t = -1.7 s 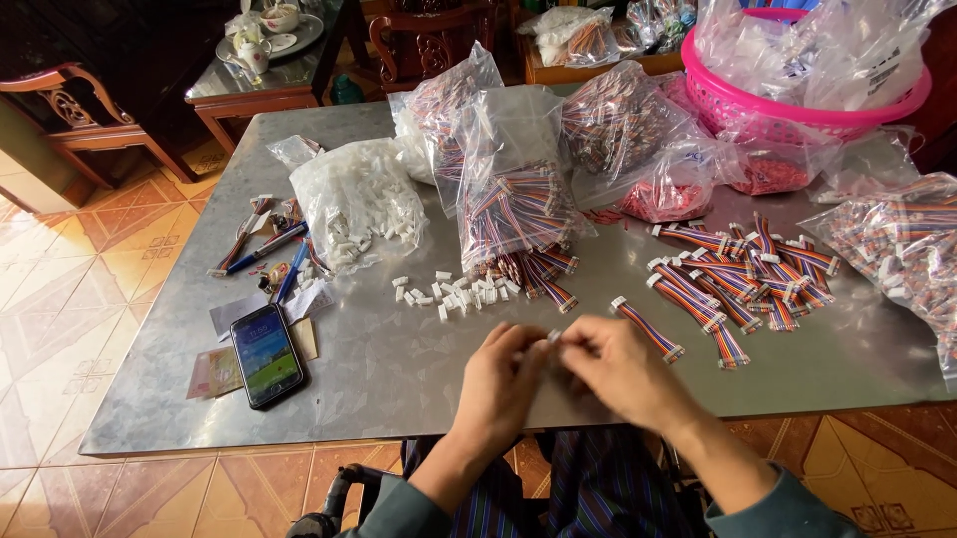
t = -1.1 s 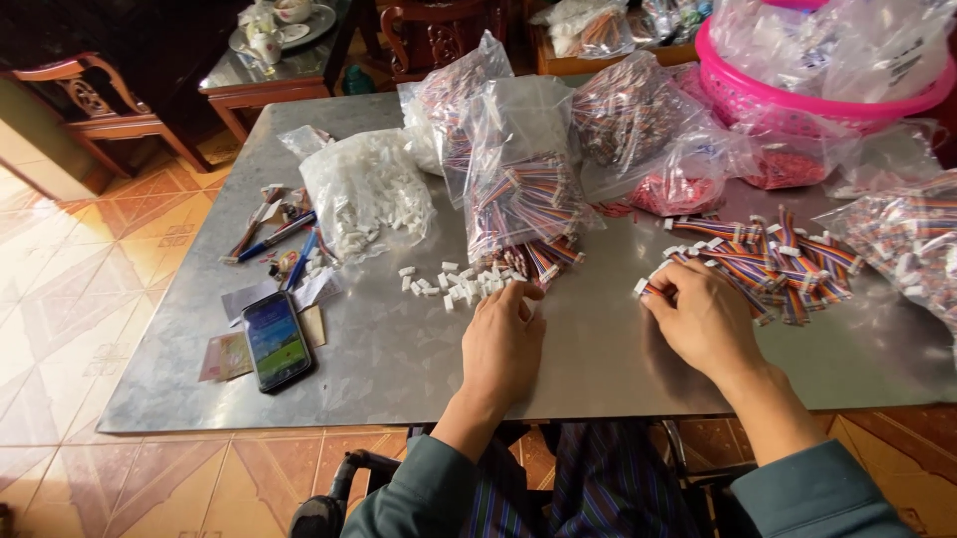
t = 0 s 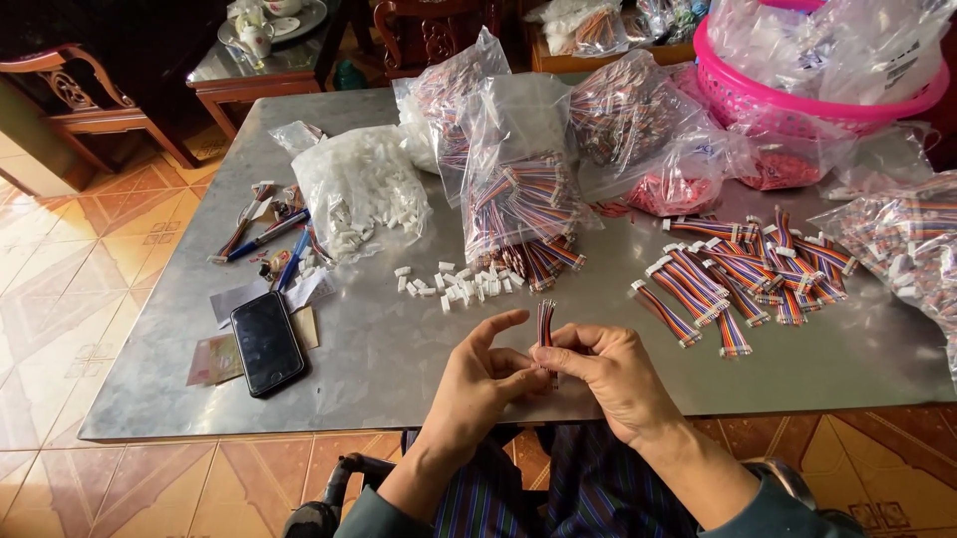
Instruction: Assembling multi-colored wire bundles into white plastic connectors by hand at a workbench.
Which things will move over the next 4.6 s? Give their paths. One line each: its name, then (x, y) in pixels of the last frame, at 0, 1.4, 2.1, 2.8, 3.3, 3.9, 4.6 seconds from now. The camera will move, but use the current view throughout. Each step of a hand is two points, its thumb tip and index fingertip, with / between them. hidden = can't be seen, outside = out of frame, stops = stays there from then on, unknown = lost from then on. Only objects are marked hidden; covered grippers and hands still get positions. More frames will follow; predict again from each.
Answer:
multi-colored wire bundle: (546, 338) (543, 320) (550, 318) (556, 325) (557, 327) (559, 332) (561, 335)
small white plastic connector: hidden hidden (442, 298) (536, 317) (539, 319) (543, 327) (544, 332)
left hand: (548, 373)/(529, 314) (538, 315)/(511, 300) (447, 310)/(442, 309) (529, 314)/(537, 306) (533, 316)/(540, 311) (535, 320)/(543, 315) (541, 339)/(544, 316)
right hand: (534, 353)/(535, 359) (541, 316)/(530, 321) (544, 320)/(549, 330) (554, 327)/(555, 339) (557, 329)/(560, 343) (555, 334)/(562, 355) (561, 341)/(564, 357)

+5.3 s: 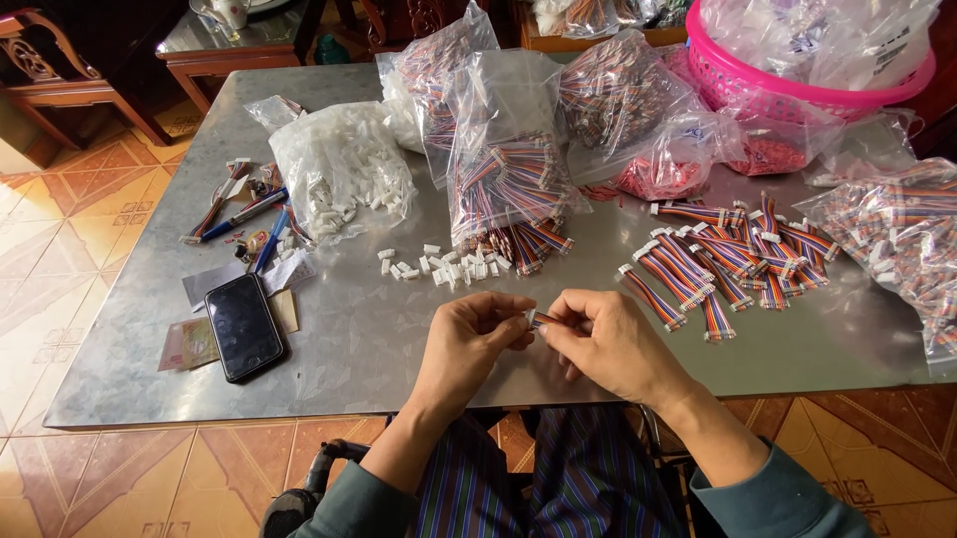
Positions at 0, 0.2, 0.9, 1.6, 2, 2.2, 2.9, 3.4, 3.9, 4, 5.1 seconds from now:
multi-colored wire bundle: (549, 320) (548, 323) (543, 322) (531, 319) (528, 315) (531, 317) (583, 299) (597, 290) (613, 281) stops
small white plastic connector: (531, 317) (531, 318) (527, 317) (528, 312) (538, 305) (543, 301) (560, 288) (577, 273) (594, 258) stops
multi-colored wire bundle: hidden hidden hidden hidden hidden hidden (549, 242) (544, 249) (531, 299) (533, 304) (550, 367)
left hand: (526, 323)/(530, 304) (527, 324)/(532, 304) (524, 320)/(530, 303) (519, 302)/(531, 315) (513, 297)/(525, 319) (514, 298)/(525, 321) (504, 291)/(520, 302) (528, 312)/(532, 306) (545, 336)/(544, 343) (545, 339)/(545, 345) (536, 320)/(535, 327)
right hand: (536, 331)/(545, 346) (534, 332)/(541, 346) (538, 327)/(535, 339) (534, 315)/(528, 328) (524, 317)/(523, 328) (526, 322)/(525, 335) (572, 299)/(568, 303) (565, 261)/(567, 264) (528, 318)/(531, 312) (525, 321)/(528, 319) (519, 337)/(524, 348)

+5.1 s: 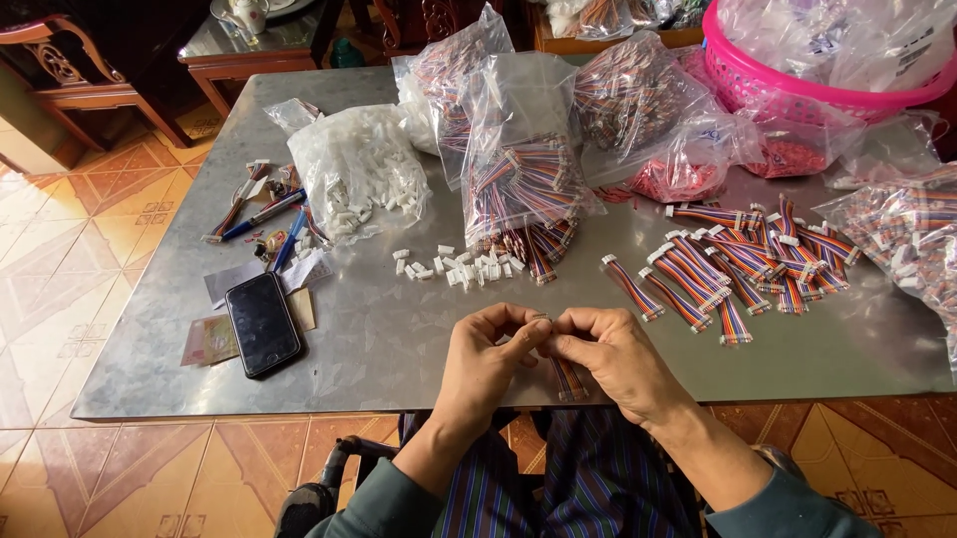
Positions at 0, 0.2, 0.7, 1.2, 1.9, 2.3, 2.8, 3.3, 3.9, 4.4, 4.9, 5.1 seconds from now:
multi-colored wire bundle: (562, 368) (564, 367) (556, 315) (564, 312) (551, 313) (551, 316) (554, 318) stops
small white plastic connector: hidden hidden hidden (459, 303) (532, 308) (535, 308) (540, 314) stops
left hand: (549, 321)/(547, 328) (556, 323)/(547, 328) (538, 311)/(519, 294) (471, 312)/(452, 295) (525, 302)/(533, 299) (530, 302)/(537, 299) (535, 308)/(540, 303) (544, 323)/(546, 310) (538, 324)/(542, 309) stops
right hand: (531, 338)/(536, 349) (536, 347)/(537, 356) (541, 314)/(540, 325) (553, 312)/(559, 324) (549, 317)/(550, 328) (551, 317)/(552, 328) (554, 318)/(557, 337) (558, 329)/(561, 345) (555, 325)/(557, 335) (553, 320)/(547, 335) (554, 329)/(561, 345) (554, 329)/(557, 342)

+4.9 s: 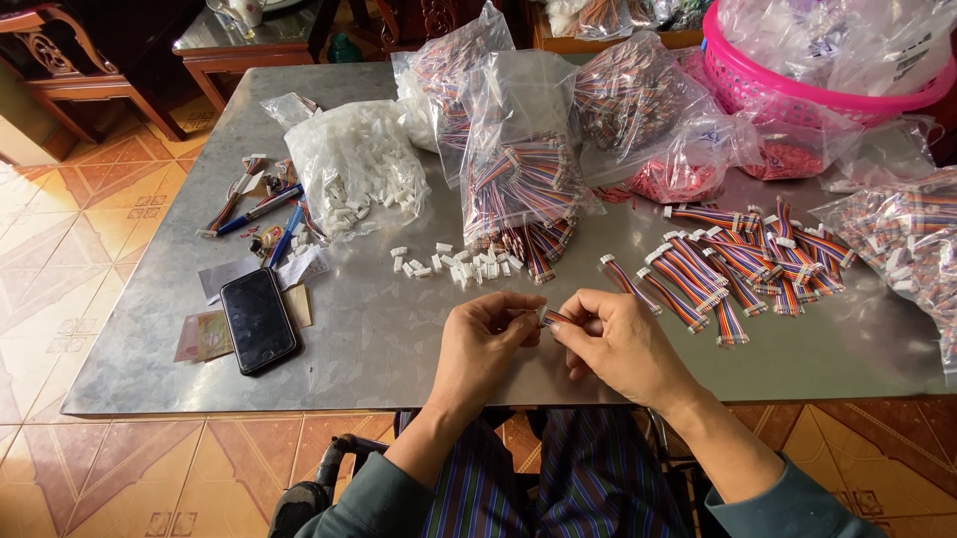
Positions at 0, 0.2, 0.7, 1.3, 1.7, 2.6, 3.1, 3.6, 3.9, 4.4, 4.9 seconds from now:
multi-colored wire bundle: (558, 318) (560, 318) (557, 320) (551, 319) (553, 319) (550, 319) (550, 317) (560, 318) (638, 287) (668, 298) (668, 298)
small white plastic connector: (541, 315) (543, 315) (541, 316) (540, 316) (543, 315) (542, 310) (540, 308) (550, 309) (616, 278) (625, 277) (636, 276)
multi-colored wire bundle: hidden hidden (536, 261) (536, 261) (536, 261) (536, 261) (536, 261) (536, 261) (531, 254) (523, 265) (543, 313)
left hand: (534, 321)/(539, 303) (533, 320)/(538, 303) (532, 319)/(537, 304) (530, 317)/(537, 303) (536, 317)/(545, 304) (534, 307)/(542, 319) (532, 304)/(541, 325) (541, 311)/(547, 323) (562, 297)/(553, 270) (516, 293)/(511, 276) (545, 344)/(516, 328)
right hand: (553, 327)/(560, 343) (553, 327)/(556, 341) (550, 328)/(544, 339) (546, 323)/(543, 332) (548, 319)/(549, 330) (548, 319)/(542, 334) (540, 323)/(542, 336) (547, 328)/(545, 341) (627, 295)/(633, 288) (612, 283)/(618, 285) (533, 332)/(534, 342)

